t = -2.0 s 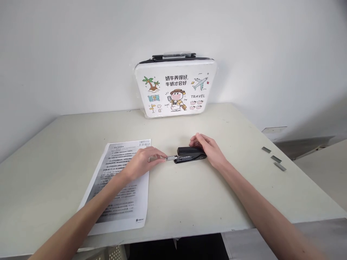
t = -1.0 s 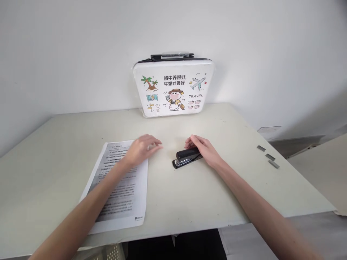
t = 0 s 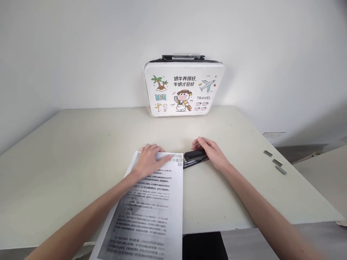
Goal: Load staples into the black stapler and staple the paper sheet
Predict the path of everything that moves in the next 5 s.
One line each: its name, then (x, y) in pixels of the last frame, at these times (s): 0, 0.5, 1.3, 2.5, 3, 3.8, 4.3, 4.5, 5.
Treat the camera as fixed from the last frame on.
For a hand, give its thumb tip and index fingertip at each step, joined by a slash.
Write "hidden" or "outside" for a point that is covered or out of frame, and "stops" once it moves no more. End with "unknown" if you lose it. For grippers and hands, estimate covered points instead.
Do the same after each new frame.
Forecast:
black stapler: (195, 157) (196, 158) (195, 157) (192, 158) (183, 162) stops
printed paper sheets: (149, 206) (154, 205) (157, 201) (158, 205) (159, 206) (159, 205) (158, 206) stops
left hand: (171, 156)/(164, 157) (170, 154)/(165, 156) (176, 180)/(182, 158) (180, 186)/(187, 174) (179, 184)/(187, 174) stops
right hand: (198, 137)/(195, 147) (198, 136)/(195, 147) (199, 136)/(194, 146) (188, 135)/(187, 144) (172, 142)/(176, 153) (173, 142)/(179, 153) (174, 143)/(177, 152) stops

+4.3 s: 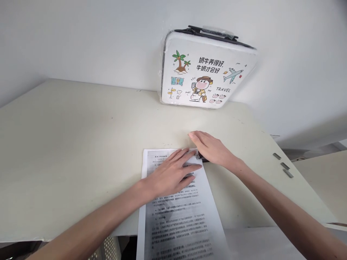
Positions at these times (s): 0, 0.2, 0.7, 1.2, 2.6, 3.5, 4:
black stapler: (202, 157) (202, 157) (201, 158) (224, 153) (241, 174) (267, 168) (230, 158)
printed paper sheets: (177, 204) (177, 205) (178, 206) (178, 204) (174, 198) (254, 149) (249, 154)
left hand: (194, 178)/(201, 169) (195, 178)/(202, 169) (195, 177)/(202, 169) (195, 177)/(202, 170) (147, 207)/(162, 184) (235, 156)/(237, 142) (182, 136)/(180, 130)
right hand: (193, 135)/(192, 145) (192, 136)/(191, 145) (192, 136)/(189, 143) (190, 138)/(187, 143) (243, 178)/(243, 176) (269, 174)/(269, 169) (231, 163)/(232, 162)

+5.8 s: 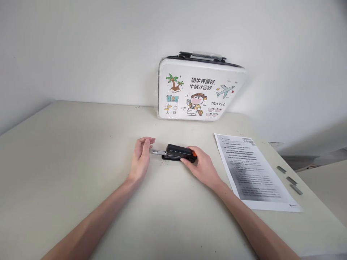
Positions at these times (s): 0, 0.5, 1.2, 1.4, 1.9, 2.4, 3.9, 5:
black stapler: (179, 153) (177, 155) (179, 155) (180, 154) (192, 147) (191, 147) (150, 127) (150, 127)
single staple strip: hidden hidden (161, 150) (162, 149) (163, 152) hidden (188, 163) hidden
left hand: (148, 139)/(152, 142) (149, 142)/(162, 144) (155, 146)/(163, 145) (161, 147)/(167, 147) (160, 148)/(162, 141) (172, 156)/(175, 144) (187, 168)/(186, 157) (193, 169)/(193, 171)
right hand: (182, 159)/(185, 152) (194, 160)/(183, 159) (195, 159)/(183, 163) (197, 158)/(185, 161) (203, 153)/(199, 149) (196, 154)/(197, 149) (186, 165)/(181, 164) (279, 164)/(281, 164)

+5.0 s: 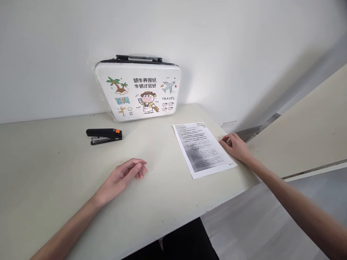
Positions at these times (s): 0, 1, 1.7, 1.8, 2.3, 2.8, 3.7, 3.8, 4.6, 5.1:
bunch of staple strips: hidden hidden hidden hidden (219, 142) (217, 144) outside outside hidden hidden
left hand: (141, 165)/(147, 168) (140, 166)/(145, 168) (141, 166)/(145, 170) (141, 166)/(145, 171) (141, 166)/(146, 171) (141, 166)/(145, 171) (107, 229)/(108, 236) (100, 240)/(102, 245) outside unknown
right hand: (221, 142)/(223, 141) (221, 145)/(224, 145) (219, 145)/(222, 148) (217, 146)/(221, 148) (217, 141)/(221, 144) (209, 131)/(213, 140) outside outside outside/(117, 243) outside/(128, 238)

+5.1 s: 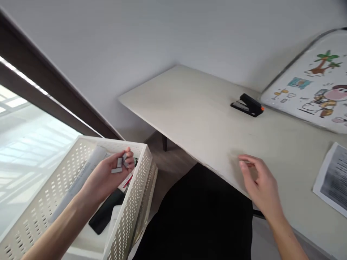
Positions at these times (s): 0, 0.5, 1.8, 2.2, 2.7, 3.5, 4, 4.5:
bunch of staple strips: (121, 164) (122, 181) hidden hidden hidden hidden hidden hidden
red and white staple box: (126, 182) hidden (115, 168) (189, 141) (242, 137) (248, 133) (245, 131) (243, 131)
left hand: (127, 154)/(129, 148) (125, 171)/(126, 172) (114, 178)/(112, 169) (179, 147)/(187, 136) (231, 141)/(240, 134) (240, 135)/(251, 127) (237, 134)/(245, 127) (237, 134)/(244, 128)
right hand: (243, 164)/(240, 159) (236, 168)/(237, 164) (230, 167)/(230, 163) (222, 158)/(214, 159) (264, 138)/(254, 136) (266, 136)/(263, 133) (273, 136)/(268, 134) (276, 136)/(269, 132)

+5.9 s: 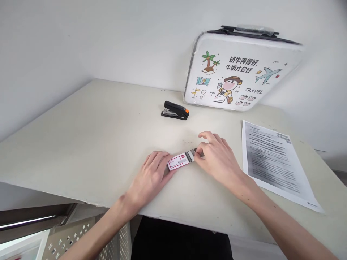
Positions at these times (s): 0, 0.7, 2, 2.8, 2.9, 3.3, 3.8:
short silver staple strip: hidden (201, 151) hidden hidden hidden (208, 148) (208, 148)
short silver staple strip: hidden hidden hidden (190, 150) (191, 149) (198, 148) (218, 144)
right hand: (200, 152)/(200, 161) (199, 148)/(199, 155) (191, 153)/(192, 159) (196, 150)/(192, 155) (198, 148)/(194, 154) (202, 149)/(204, 155) (224, 140)/(224, 145)

